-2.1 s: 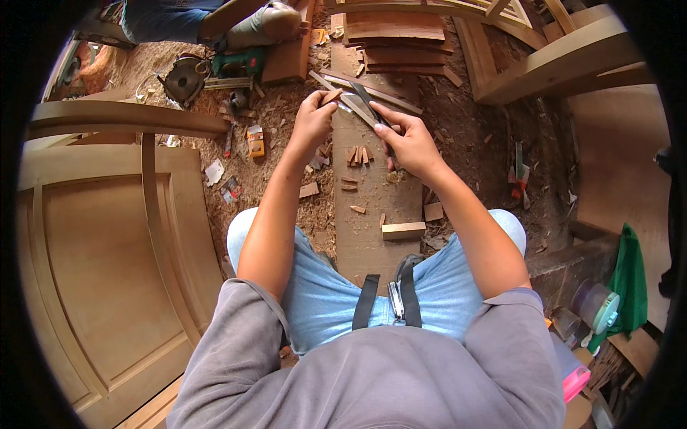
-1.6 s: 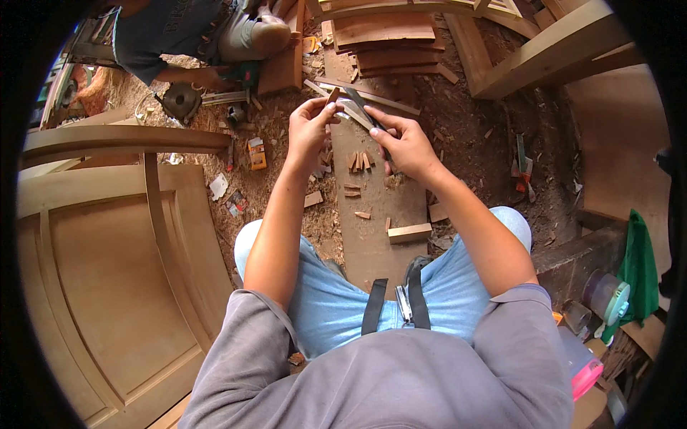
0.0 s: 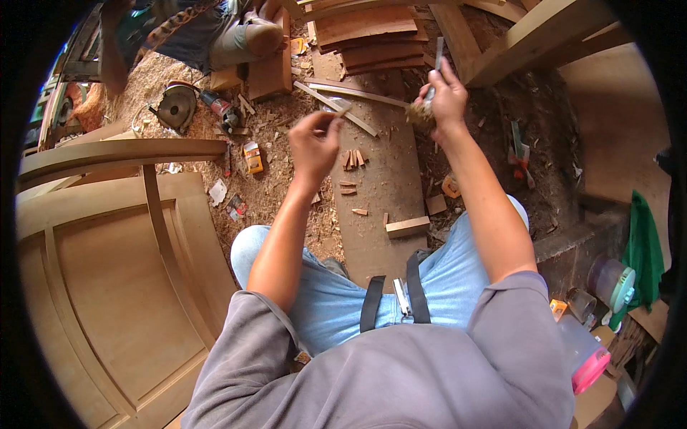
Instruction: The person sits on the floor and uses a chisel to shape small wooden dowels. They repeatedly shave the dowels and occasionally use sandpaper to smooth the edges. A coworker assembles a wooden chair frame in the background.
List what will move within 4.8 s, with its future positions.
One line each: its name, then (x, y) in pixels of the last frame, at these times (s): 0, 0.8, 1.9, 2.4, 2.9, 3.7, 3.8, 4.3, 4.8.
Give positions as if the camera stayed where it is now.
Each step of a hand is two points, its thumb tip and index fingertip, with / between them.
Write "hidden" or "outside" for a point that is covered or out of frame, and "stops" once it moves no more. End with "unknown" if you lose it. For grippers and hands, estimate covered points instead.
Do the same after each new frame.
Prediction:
steel chisel with frayed handle: (432, 88) (357, 132) (352, 127) (355, 128) (383, 105) (447, 77) (447, 80) (352, 131) (456, 71)
small wooden dowel: (339, 114) (319, 103) (315, 92) (319, 96) (329, 105) (347, 129) (319, 113) (306, 101) (333, 122)
left hand: (342, 119)/(342, 117) (319, 109)/(317, 106) (311, 98)/(316, 96) (321, 103)/(321, 104) (327, 112)/(331, 113) (341, 138)/(343, 134) (319, 120)/(320, 118) (300, 107)/(306, 107) (328, 126)/(333, 127)
right hand: (424, 70)/(432, 57) (352, 136)/(342, 116) (353, 136)/(343, 114) (353, 135)/(345, 121) (381, 104)/(377, 85) (450, 66)/(456, 57) (444, 64)/(450, 50) (351, 142)/(340, 119) (453, 53)/(460, 41)

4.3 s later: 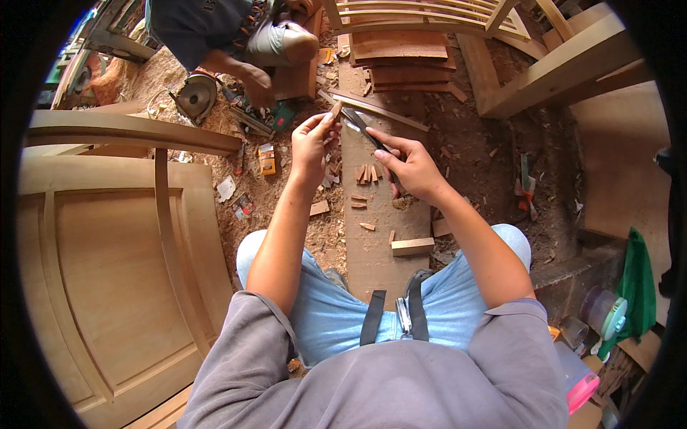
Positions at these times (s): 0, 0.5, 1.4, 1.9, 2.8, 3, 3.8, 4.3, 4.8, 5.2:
steel chisel with frayed handle: (378, 146) (481, 102) (387, 144) (386, 147) (398, 133) (383, 147) (397, 136) (414, 125) (383, 145) (396, 153)
small wooden dowel: (335, 110) (361, 135) (348, 113) (351, 116) (349, 114) (349, 119) (353, 118) (378, 128) (350, 120) (367, 143)
left hand: (329, 116)/(334, 116) (356, 138)/(359, 140) (347, 117)/(351, 120) (353, 122)/(355, 127) (351, 120)/(357, 127) (350, 122)/(356, 128) (351, 116)/(361, 127) (376, 131)/(380, 144) (353, 119)/(361, 131) (365, 150)/(363, 152)
right hand: (376, 157)/(367, 133) (481, 85)/(487, 73) (385, 153)/(376, 130) (383, 156)/(374, 131) (397, 140)/(392, 116) (381, 154)/(372, 132) (395, 141)/(386, 118) (411, 125)/(413, 106) (384, 155)/(375, 133) (392, 166)/(389, 143)

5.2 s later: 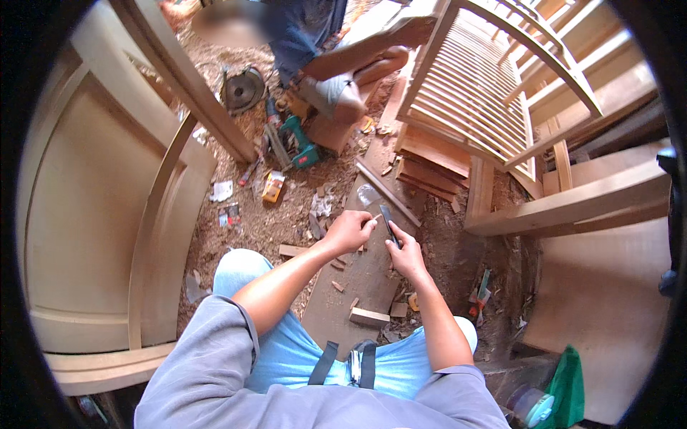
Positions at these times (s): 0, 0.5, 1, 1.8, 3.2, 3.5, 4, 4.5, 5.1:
steel chisel with frayed handle: (393, 235) (374, 291) (374, 291) (380, 291) (386, 291) stops
small wooden dowel: (376, 218) (369, 240) (373, 249) (383, 251) (394, 247) stops
left hand: (373, 223)/(369, 223) (365, 245)/(361, 245) (370, 254)/(365, 253) (378, 256)/(373, 256) (388, 250)/(384, 251) stops
right hand: (386, 244)/(390, 224) (372, 297)/(365, 284) (372, 301)/(371, 285) (375, 300)/(375, 284) (381, 302)/(381, 286) stops

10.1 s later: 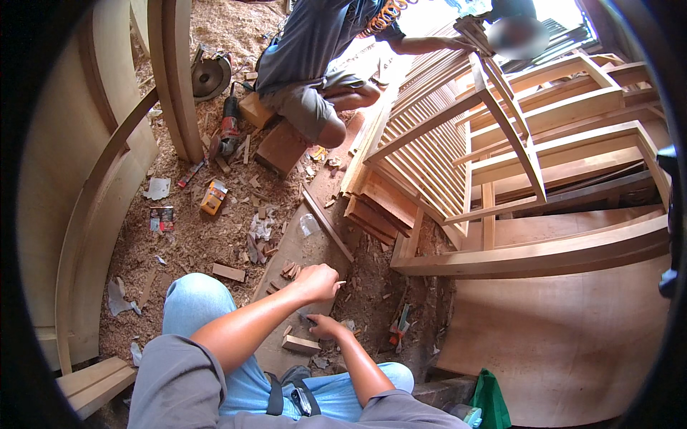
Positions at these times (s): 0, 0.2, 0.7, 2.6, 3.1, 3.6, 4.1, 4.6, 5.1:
steel chisel with frayed handle: (311, 323) (311, 323) (311, 323) (345, 281) (348, 283) (348, 283) (346, 283) (357, 279) (330, 295)
small wooden dowel: (341, 282) (342, 282) (341, 282) (336, 236) (341, 241) (341, 240) (337, 239) (339, 250) (316, 249)
left hand: (337, 286)/(330, 286) (338, 286)/(329, 286) (338, 286)/(330, 286) (333, 238)/(327, 238) (339, 244)/(332, 242) (339, 243)/(333, 243) (336, 243)/(330, 242) (337, 254)/(332, 252) (312, 254)/(309, 251)
right hand: (310, 332)/(306, 315) (310, 332)/(306, 315) (310, 332)/(306, 317) (338, 286)/(345, 263) (345, 290)/(351, 265) (345, 290)/(351, 265) (341, 293)/(346, 267) (350, 284)/(359, 263) (325, 303)/(327, 276)

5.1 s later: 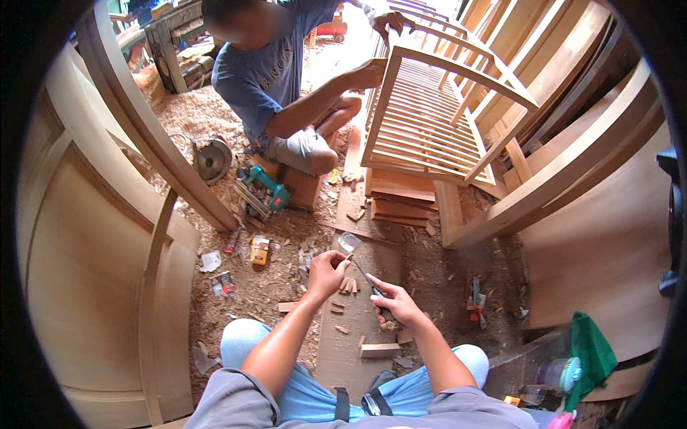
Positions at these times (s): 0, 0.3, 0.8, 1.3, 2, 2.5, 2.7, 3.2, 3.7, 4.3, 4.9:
steel chisel with frayed handle: (375, 291) (365, 295) (364, 300) (376, 286) (387, 285) (365, 290) (360, 289) (374, 282) (366, 291) (367, 284) (363, 292)
small wooden dowel: (350, 256) (341, 267) (342, 271) (343, 256) (347, 260) (345, 264) (345, 263) (344, 251) (344, 259) (340, 253) (345, 257)
left hand: (347, 262)/(345, 261) (340, 271)/(337, 270) (343, 274)/(339, 273) (343, 260)/(341, 260) (349, 265)/(345, 265) (344, 266)/(342, 266) (345, 265)/(342, 265) (344, 258)/(342, 258) (344, 262)/(341, 261) (341, 257)/(338, 257) (349, 267)/(346, 267)
right hand: (370, 300)/(367, 275) (362, 307)/(357, 284) (362, 301)/(361, 281) (374, 293)/(371, 269) (382, 281)/(382, 260) (362, 296)/(358, 278) (356, 295)/(357, 279) (375, 283)/(374, 261) (363, 301)/(360, 279) (365, 292)/(361, 271) (373, 283)/(374, 267)

